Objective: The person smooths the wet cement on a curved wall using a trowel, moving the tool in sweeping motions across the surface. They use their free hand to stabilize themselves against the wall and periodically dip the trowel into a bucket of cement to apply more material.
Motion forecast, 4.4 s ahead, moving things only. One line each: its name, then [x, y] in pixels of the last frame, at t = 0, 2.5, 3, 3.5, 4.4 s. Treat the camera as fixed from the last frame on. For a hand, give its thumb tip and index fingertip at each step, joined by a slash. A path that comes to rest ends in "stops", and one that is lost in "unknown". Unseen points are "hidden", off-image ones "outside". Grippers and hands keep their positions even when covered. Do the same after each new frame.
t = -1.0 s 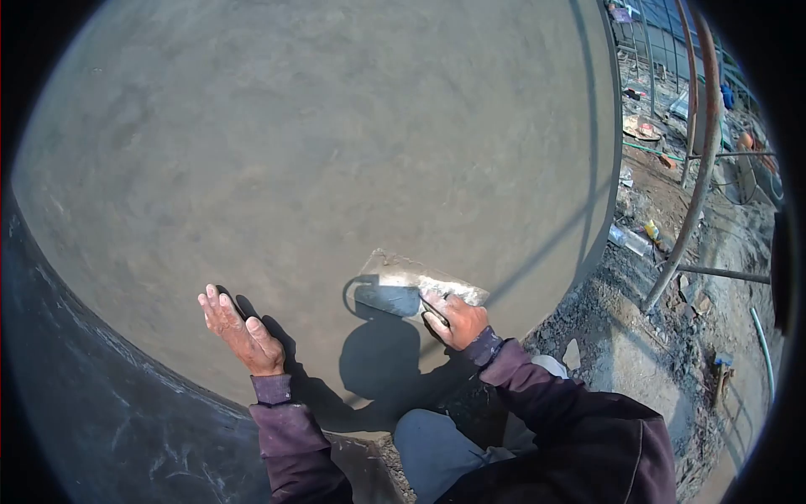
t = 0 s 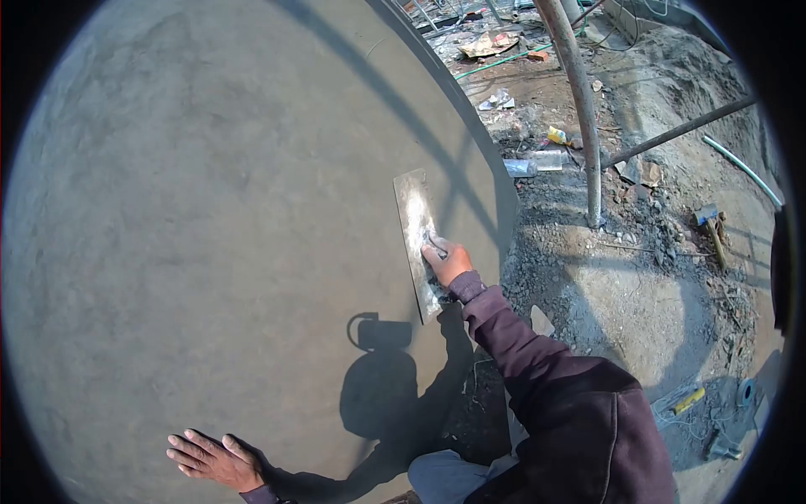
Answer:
rectangular steel trowel with dark handle: [421, 246] hidden hidden hidden [350, 378]

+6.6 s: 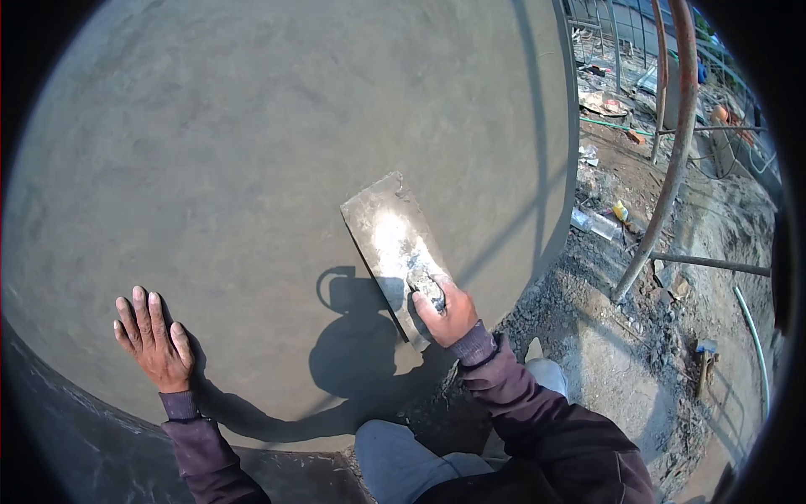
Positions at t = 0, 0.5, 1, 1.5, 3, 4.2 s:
rectangular steel trowel with dark handle: [399, 257] [454, 306] [445, 299] [439, 303] [480, 251] [414, 326]
right hand: [416, 298]/[426, 286] [460, 326]/[464, 322] [444, 327]/[448, 322] [441, 322]/[444, 320] [479, 262]/[477, 268] [421, 341]/[425, 332]

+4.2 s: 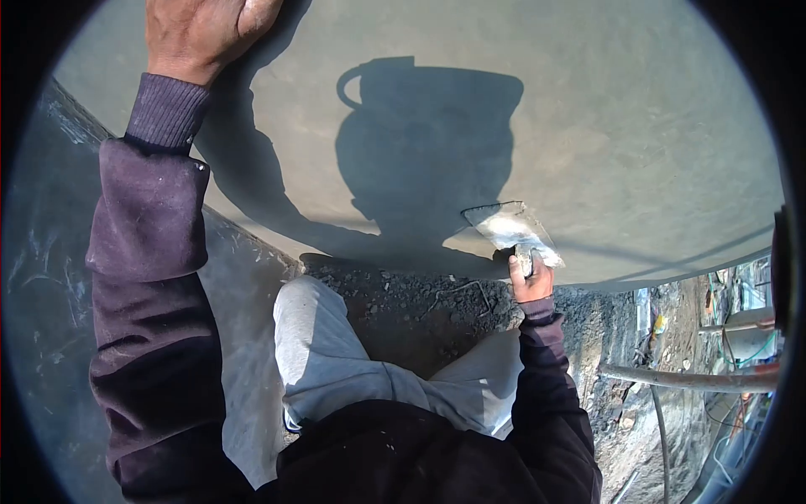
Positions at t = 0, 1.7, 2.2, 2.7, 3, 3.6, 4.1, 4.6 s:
rectangular steel trowel with dark handle: [516, 237] hidden hidden [414, 234] [361, 209] [425, 269] [469, 274] [341, 257]

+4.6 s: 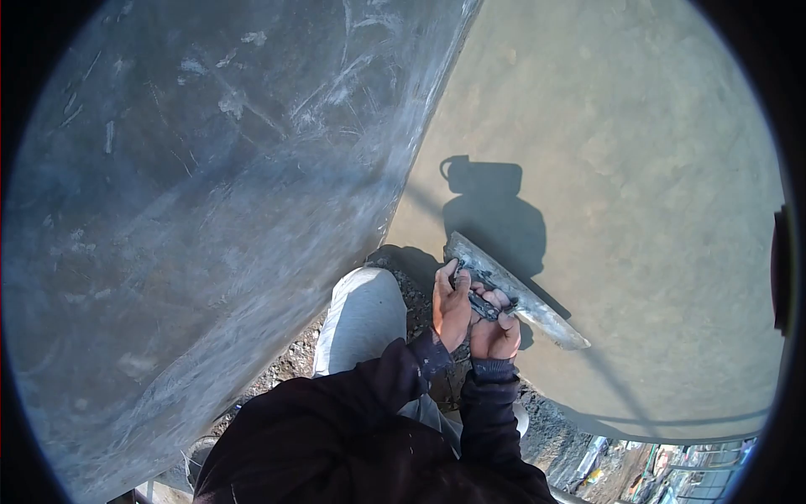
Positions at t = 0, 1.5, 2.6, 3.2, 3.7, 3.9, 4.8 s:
rectangular steel trowel with dark handle: [514, 291] [428, 258] [538, 148] [608, 27] [558, 38] outside hidden
left hand: [463, 270]/[462, 261] [413, 233]/[414, 231] [546, 105]/[532, 91] [622, 5]/outside outside unknown
right hand: [502, 315]/[496, 295] [696, 282]/[717, 276] [703, 291]/[723, 281] [701, 296]/[720, 284] stops

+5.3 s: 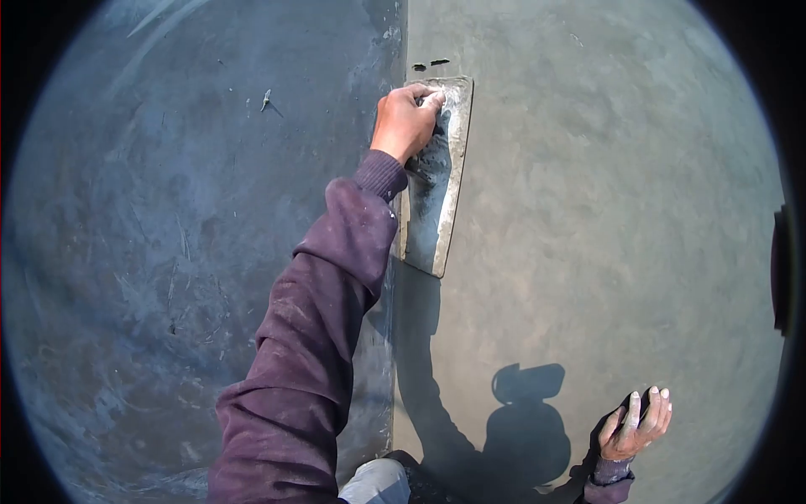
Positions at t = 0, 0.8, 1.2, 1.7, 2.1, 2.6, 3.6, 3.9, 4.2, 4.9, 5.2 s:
rectangular steel trowel with dark handle: [435, 174] [426, 291] [434, 335] [437, 373] [424, 353] [452, 340] [447, 447] [439, 427] [407, 434] [401, 439] [400, 415]
left hand: [440, 98]/[432, 96] [432, 249]/[428, 238] [437, 323]/[434, 309] [444, 369]/[441, 352] [433, 341]/[429, 325] [449, 337]/[446, 319] [454, 423]/[447, 411] [451, 437]/[447, 419] [430, 443]/[429, 428] [408, 428]/[405, 415] [411, 409]/[406, 396]
right hand: [631, 410]/[641, 391] [631, 407]/[639, 389] [618, 407]/[640, 388] [625, 408]/[639, 388] [615, 410]/[639, 390] [623, 408]/[640, 388] [621, 409]/[636, 391] [498, 449]/[501, 431] [428, 419]/[433, 405] [412, 319]/[406, 309] [440, 340]/[431, 311]

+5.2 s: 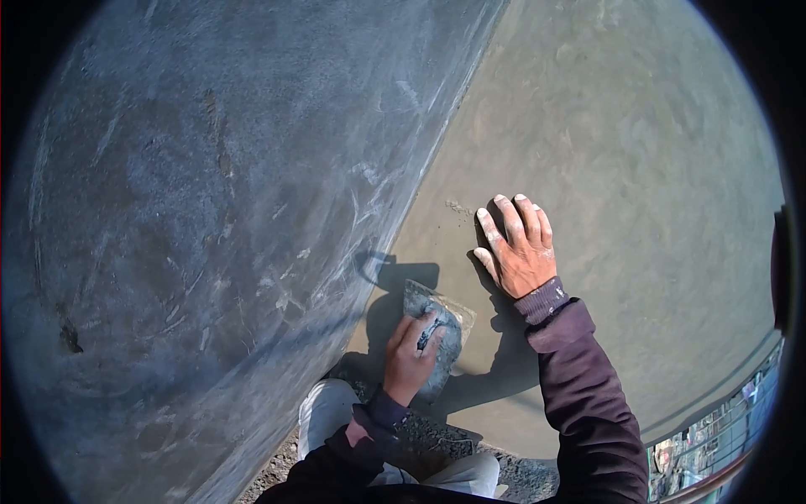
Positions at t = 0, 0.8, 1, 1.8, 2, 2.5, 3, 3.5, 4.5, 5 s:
rectangular steel trowel with dark handle: [429, 338] [426, 305] [474, 222] [427, 294] [518, 204] [532, 245] [546, 329] [469, 325] [425, 314] [517, 330]
left hand: [442, 328]/[434, 312] [438, 290]/[433, 274] [481, 218]/[478, 199] [437, 281]/[434, 267] [522, 206]/[524, 183] [542, 235]/[539, 215] [545, 351]/[551, 318] [366, 374]/[377, 355] [367, 415]/[379, 402] [437, 362]/[460, 346]
right hand: [487, 246]/[489, 212] [637, 287]/[647, 269] [639, 287]/[649, 271] [641, 290]/[651, 275] [642, 290]/[651, 275] [641, 292]/[652, 280] [528, 335]/[543, 320] [453, 310]/[468, 295] [409, 322]/[415, 301] [505, 332]/[524, 316]

